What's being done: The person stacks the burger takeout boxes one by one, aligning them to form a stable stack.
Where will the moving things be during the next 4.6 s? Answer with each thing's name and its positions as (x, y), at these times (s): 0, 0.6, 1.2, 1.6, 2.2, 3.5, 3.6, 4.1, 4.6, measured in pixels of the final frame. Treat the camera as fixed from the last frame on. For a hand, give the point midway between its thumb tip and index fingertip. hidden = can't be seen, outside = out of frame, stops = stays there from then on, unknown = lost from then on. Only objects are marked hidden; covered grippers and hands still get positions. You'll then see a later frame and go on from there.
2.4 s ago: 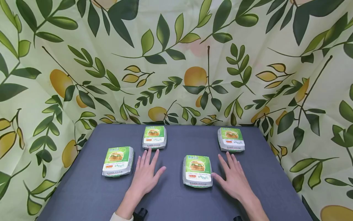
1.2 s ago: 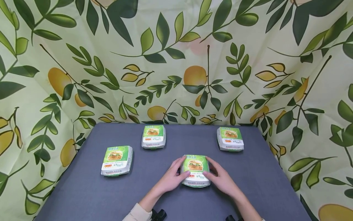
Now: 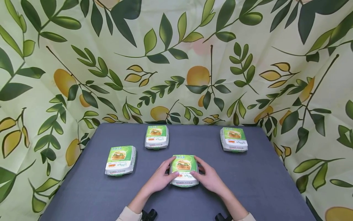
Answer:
green and white burger box: (234, 139) (234, 139) (234, 139) (234, 139) (233, 139) (230, 139) (230, 139) (227, 140) (221, 147)
right hand: (194, 165) (203, 162) (221, 149) (237, 138) (242, 138) (239, 140) (239, 140) (237, 141) (230, 149)

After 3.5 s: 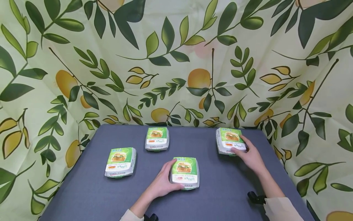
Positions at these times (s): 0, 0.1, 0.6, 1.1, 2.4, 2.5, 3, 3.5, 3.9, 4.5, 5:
green and white burger box: (231, 141) (230, 141) (228, 142) (222, 149) (204, 161) (203, 161) (199, 161) (195, 162) (191, 164) (187, 165) (187, 165)
right hand: (240, 142) (239, 142) (237, 144) (231, 151) (212, 163) (211, 163) (207, 163) (202, 164) (198, 166) stops

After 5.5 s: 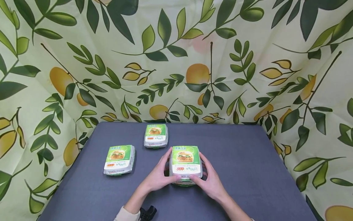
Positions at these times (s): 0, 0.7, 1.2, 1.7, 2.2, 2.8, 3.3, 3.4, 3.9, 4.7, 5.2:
green and white burger box: (156, 135) (156, 135) (156, 135) (157, 135) (157, 135) (159, 134) (161, 133) (161, 132) (160, 130) (163, 129) (168, 135)
left hand: (178, 162) (168, 157) (156, 136) (154, 133) (155, 137) (157, 137) (158, 135) (158, 135) (157, 132) (159, 133) (164, 139)

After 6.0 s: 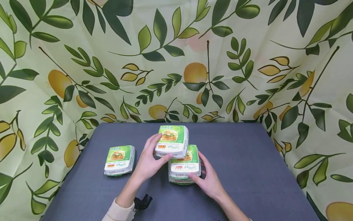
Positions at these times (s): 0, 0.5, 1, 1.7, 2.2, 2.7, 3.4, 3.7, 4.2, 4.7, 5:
green and white burger box: (172, 141) (176, 144) (180, 147) (184, 148) stops
left hand: (169, 145) (172, 148) (176, 150) (175, 152) (174, 153) (174, 153) (175, 153) (173, 154) (156, 154) (132, 152) (123, 152)
right hand: (195, 164) (198, 161) (197, 156) stops

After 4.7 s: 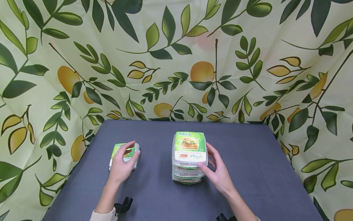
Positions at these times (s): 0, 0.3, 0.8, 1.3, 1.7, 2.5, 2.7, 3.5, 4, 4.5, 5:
green and white burger box: (125, 157) (125, 157) (125, 157) (125, 156) (126, 155) (135, 148) (138, 146) (146, 138) (149, 134) (154, 129) (163, 131)
left hand: (137, 149) (128, 149) (119, 153) (120, 159) (121, 159) (130, 150) (133, 149) (141, 142) (143, 137) (149, 131) (158, 133)

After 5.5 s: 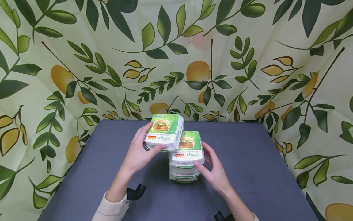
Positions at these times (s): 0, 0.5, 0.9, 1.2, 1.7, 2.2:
green and white burger box: (164, 132) (167, 133) (170, 133) (173, 133) (182, 134) (184, 135)
left hand: (160, 134) (162, 135) (166, 136) (170, 135) (179, 136) (176, 143)
right hand: (201, 154) (202, 149) (201, 147) stops

